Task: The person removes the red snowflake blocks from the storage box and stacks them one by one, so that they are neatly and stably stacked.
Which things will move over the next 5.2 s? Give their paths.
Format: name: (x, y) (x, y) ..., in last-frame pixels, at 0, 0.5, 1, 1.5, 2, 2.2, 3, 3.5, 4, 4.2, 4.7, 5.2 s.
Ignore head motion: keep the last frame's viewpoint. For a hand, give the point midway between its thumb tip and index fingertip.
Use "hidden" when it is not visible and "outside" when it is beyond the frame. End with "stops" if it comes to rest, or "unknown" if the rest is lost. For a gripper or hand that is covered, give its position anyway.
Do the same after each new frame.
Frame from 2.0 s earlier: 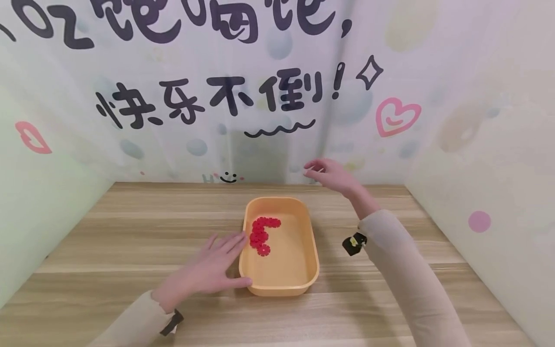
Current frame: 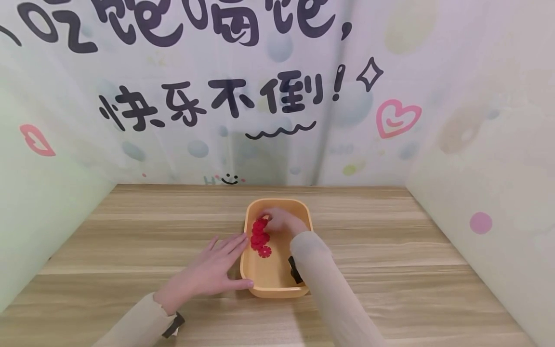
red snowflake block: (258, 227) (257, 228) (257, 229) (258, 227) (260, 227) (261, 229) (258, 231) (258, 231) (259, 231) (259, 231) (261, 228) (270, 205)
right hand: (259, 225) (258, 227) (257, 230) (256, 228) (258, 230) (259, 230) (256, 233) (256, 232) (257, 234) (258, 234) (260, 230) (270, 208)

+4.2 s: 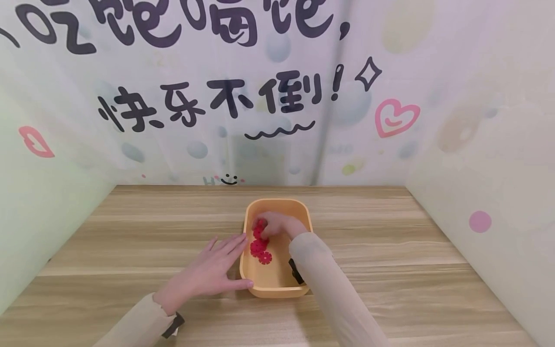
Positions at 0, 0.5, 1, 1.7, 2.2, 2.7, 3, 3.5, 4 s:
red snowflake block: (258, 231) (260, 228) (270, 205) (298, 209) (316, 218) (330, 237) (333, 245) stops
right hand: (257, 234) (259, 230) (269, 208) (297, 212) (315, 220) (329, 240) (332, 248) (334, 249) (323, 219)

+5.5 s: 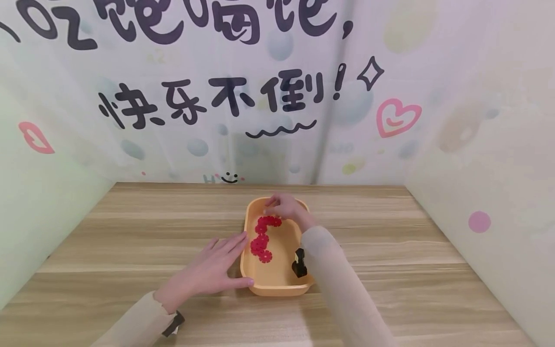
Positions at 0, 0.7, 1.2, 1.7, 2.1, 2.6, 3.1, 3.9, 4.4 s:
red snowflake block: (270, 221) (270, 221) (269, 221) (269, 222) (269, 223) (268, 224) (268, 225) (269, 205) (277, 211)
right hand: (264, 209) (268, 217) (268, 222) (268, 224) (267, 226) (267, 227) (266, 227) (268, 208) (277, 215)

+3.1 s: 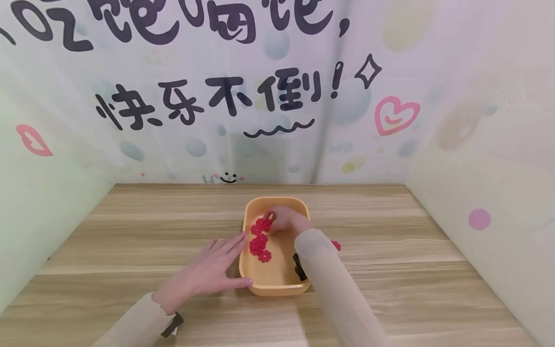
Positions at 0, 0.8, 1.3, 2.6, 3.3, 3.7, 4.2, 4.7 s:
red snowflake block: (266, 225) (267, 204) (275, 211) (329, 232) (338, 242) stops
right hand: (265, 227) (266, 208) (275, 215) (327, 235) (335, 246) stops

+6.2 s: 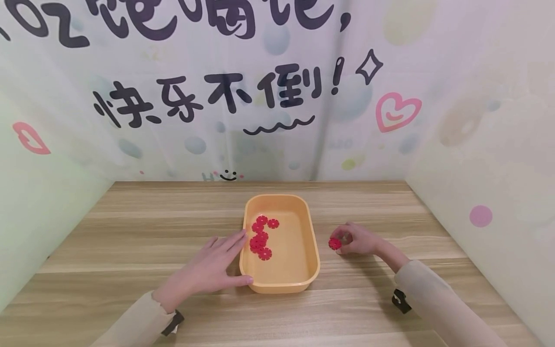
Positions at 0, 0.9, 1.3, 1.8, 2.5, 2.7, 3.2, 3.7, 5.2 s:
right hand: (334, 245) (312, 203) (282, 194) (266, 207) (270, 221) (271, 222) (270, 224) (270, 229) (270, 220)

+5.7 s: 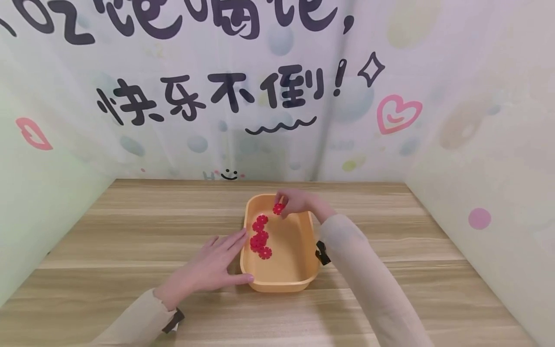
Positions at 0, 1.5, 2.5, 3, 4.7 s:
red snowflake block: (278, 208) (311, 224) (337, 241) stops
right hand: (277, 212) (309, 226) (335, 244) stops

